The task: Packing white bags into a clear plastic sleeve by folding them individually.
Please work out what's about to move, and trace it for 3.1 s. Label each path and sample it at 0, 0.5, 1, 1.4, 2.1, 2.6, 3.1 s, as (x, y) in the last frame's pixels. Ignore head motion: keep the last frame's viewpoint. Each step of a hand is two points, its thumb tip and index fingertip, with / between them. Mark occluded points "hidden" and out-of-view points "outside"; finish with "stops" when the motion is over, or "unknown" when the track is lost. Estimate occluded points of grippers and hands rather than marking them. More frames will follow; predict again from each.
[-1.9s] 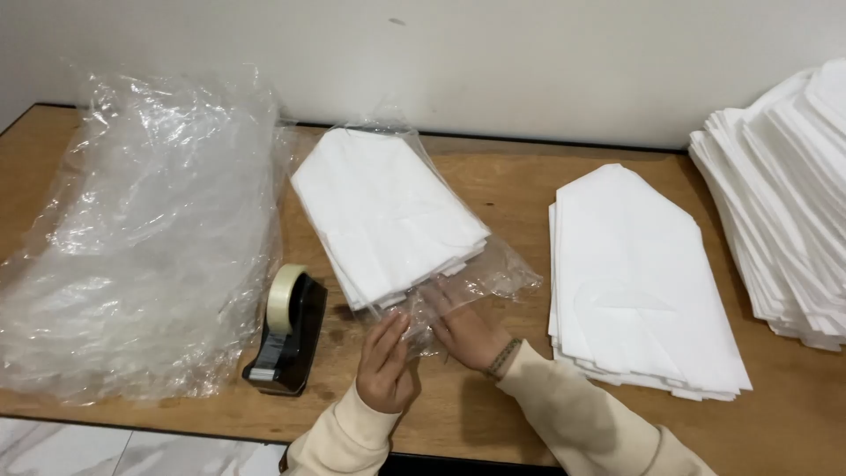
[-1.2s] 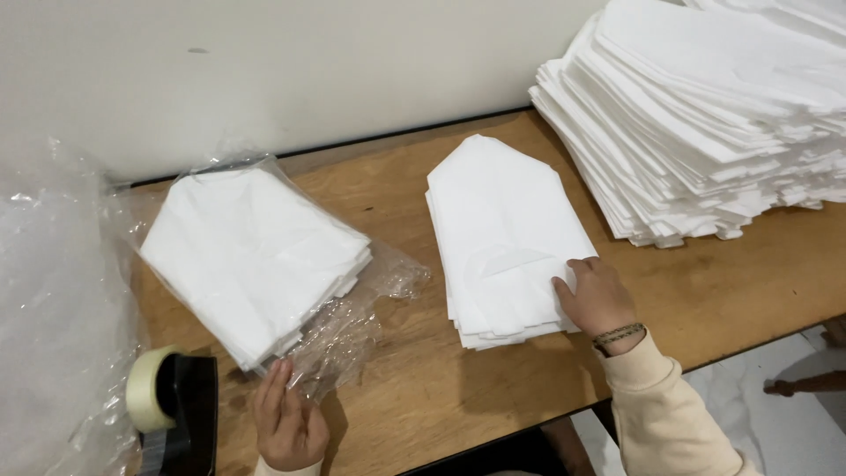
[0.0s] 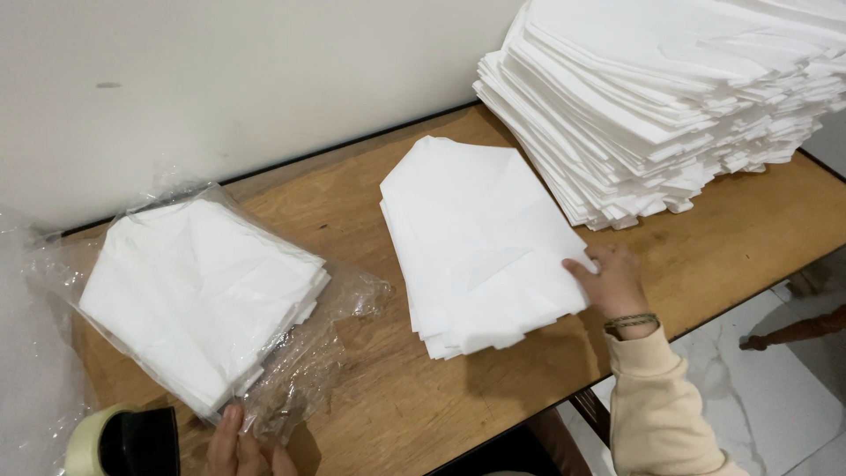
white fabric bag: (486, 241) (494, 244) (503, 237) (458, 245) (461, 244) (500, 228) (501, 232)
left hand: (257, 428)/(253, 432) (246, 447)/(251, 447) stops
right hand: (565, 260)/(584, 254) (576, 255)/(599, 268) (581, 284)/(566, 265) (509, 336)/(478, 316) (485, 326)/(491, 302) (543, 286)/(527, 268) (508, 298)/(529, 277)

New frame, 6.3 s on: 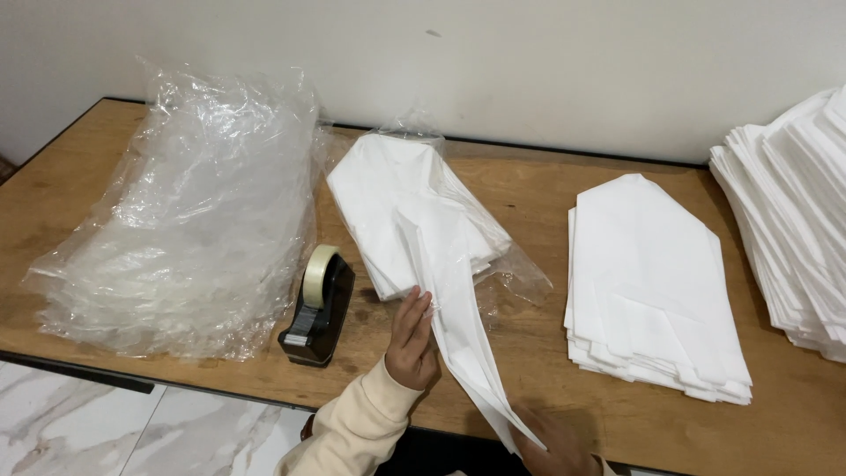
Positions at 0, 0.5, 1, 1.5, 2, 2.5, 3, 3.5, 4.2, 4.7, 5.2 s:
white fabric bag: (456, 311) (438, 263) (418, 232) (424, 242) (439, 243) (441, 235) (439, 239) (421, 218) (413, 209) stops
right hand: (508, 436)/(502, 405) (486, 367)/(479, 357) (457, 327)/(454, 303) (491, 303)/(494, 268) (515, 293)/(532, 269) (504, 311)/(515, 282) (474, 333)/(457, 315) (449, 307)/(434, 281) (413, 297)/(411, 258) (409, 286)/(402, 255) (430, 290)/(439, 232)

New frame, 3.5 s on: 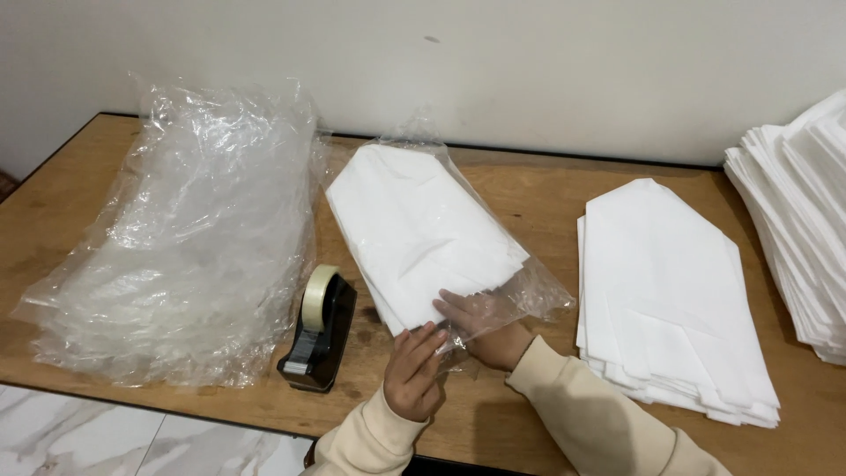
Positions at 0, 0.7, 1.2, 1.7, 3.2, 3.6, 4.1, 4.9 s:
white fabric bag: (423, 238) (415, 226) (411, 227) (416, 225) (408, 227) (410, 226) (431, 224) (430, 225)
left hand: (424, 365)/(442, 354) (428, 357)/(444, 348) (428, 355)/(448, 341) (434, 353)/(449, 339) (493, 342)/(495, 335) (524, 287)/(527, 262) (508, 315)/(526, 273) (445, 350)/(445, 323)
right hand: (454, 331)/(438, 305) (416, 319)/(413, 278) (412, 307)/(404, 275) (434, 314)/(443, 254) (494, 272)/(478, 260) (464, 281)/(492, 259) (487, 292)/(510, 279) (465, 299)/(459, 263)

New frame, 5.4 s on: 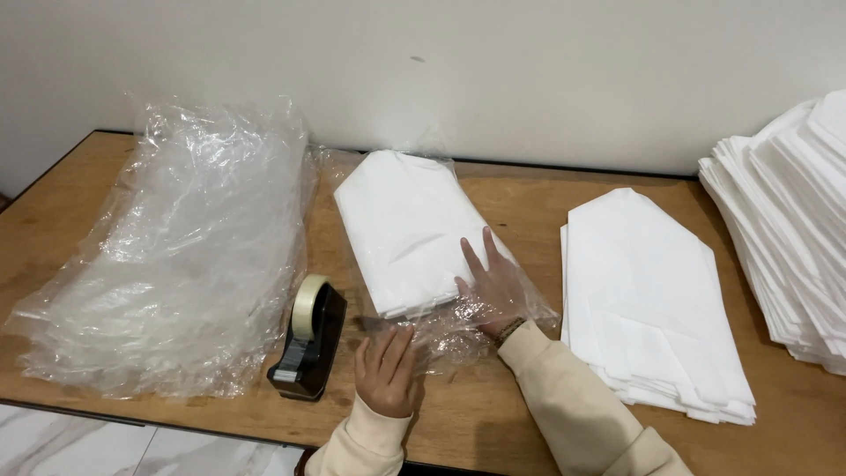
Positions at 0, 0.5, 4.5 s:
white fabric bag: (648, 299) (648, 299) (673, 310)
clear plastic sleeve with white bags: (424, 247) (428, 245) (449, 246)
left hand: (411, 362)/(417, 348) (409, 356)/(423, 344) (422, 348)/(421, 323)
right hand: (459, 273)/(464, 245) (459, 297)/(468, 251) (796, 388)/(814, 340)

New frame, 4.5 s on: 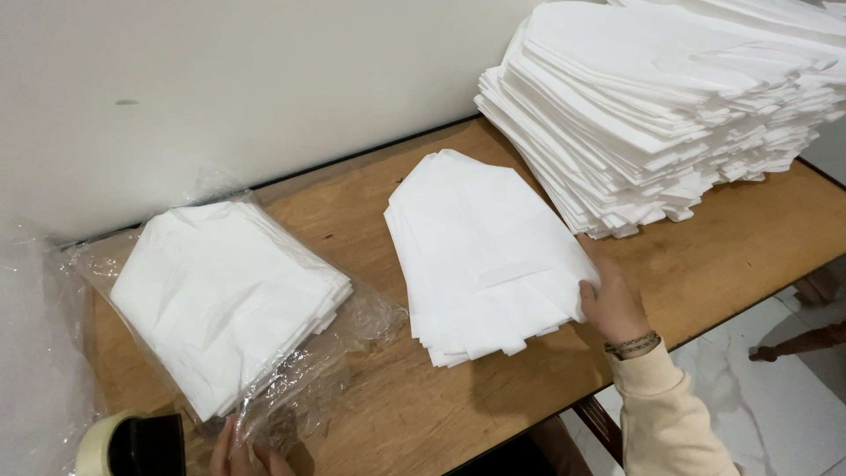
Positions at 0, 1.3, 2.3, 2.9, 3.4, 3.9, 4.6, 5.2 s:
white fabric bag: (496, 251) (463, 266) (461, 241) (461, 301) (505, 400) (491, 393) (504, 365) (493, 352)
clear plastic sleeve with white bags: (238, 315) (241, 317) (231, 327) (187, 348) (212, 346) (214, 347) (208, 349) (207, 346)
left hand: (256, 441)/(237, 419) (256, 438)/(243, 421) (248, 459)/(238, 434) (239, 475)/(236, 443) outside/(229, 448) outside/(225, 457) outside/(219, 459) (248, 451)/(221, 441)
right hand: (590, 283)/(586, 237) (512, 339)/(506, 330) (547, 317)/(540, 306) (621, 366)/(622, 349) (655, 366)/(643, 345) (581, 372)/(593, 368) (603, 356)/(620, 354) (615, 368)/(611, 356)

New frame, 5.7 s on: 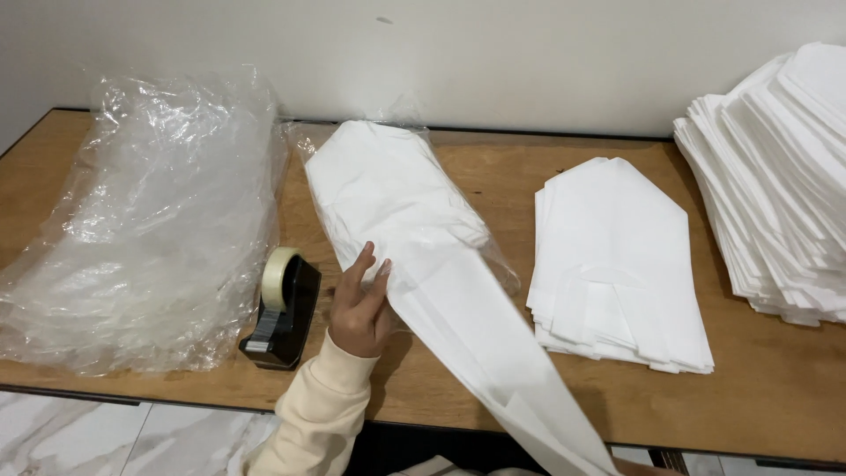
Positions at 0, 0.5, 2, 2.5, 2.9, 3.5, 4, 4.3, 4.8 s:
white fabric bag: (482, 344) (455, 332) (374, 219) (370, 215) (383, 221) (386, 223) (384, 220) (380, 215) (374, 212)
clear plastic sleeve with white bags: (397, 212) (399, 209) (376, 219) (382, 218) (383, 222) (384, 225) (378, 221) stops
left hand: (375, 288)/(391, 266) (399, 266)/(411, 271) (400, 309)/(414, 301) (403, 309)/(416, 302) (402, 312)/(415, 304) (398, 314)/(413, 306) (402, 308)/(409, 298) (405, 314)/(409, 310) (449, 276)/(451, 263)
right hand: (645, 441)/(653, 428) (549, 451)/(539, 428) (405, 289)/(406, 269) (391, 279)/(406, 249) (446, 280)/(441, 257) (448, 258)/(487, 240) (431, 283)/(421, 303) (414, 271)/(408, 284) (417, 261)/(404, 279)

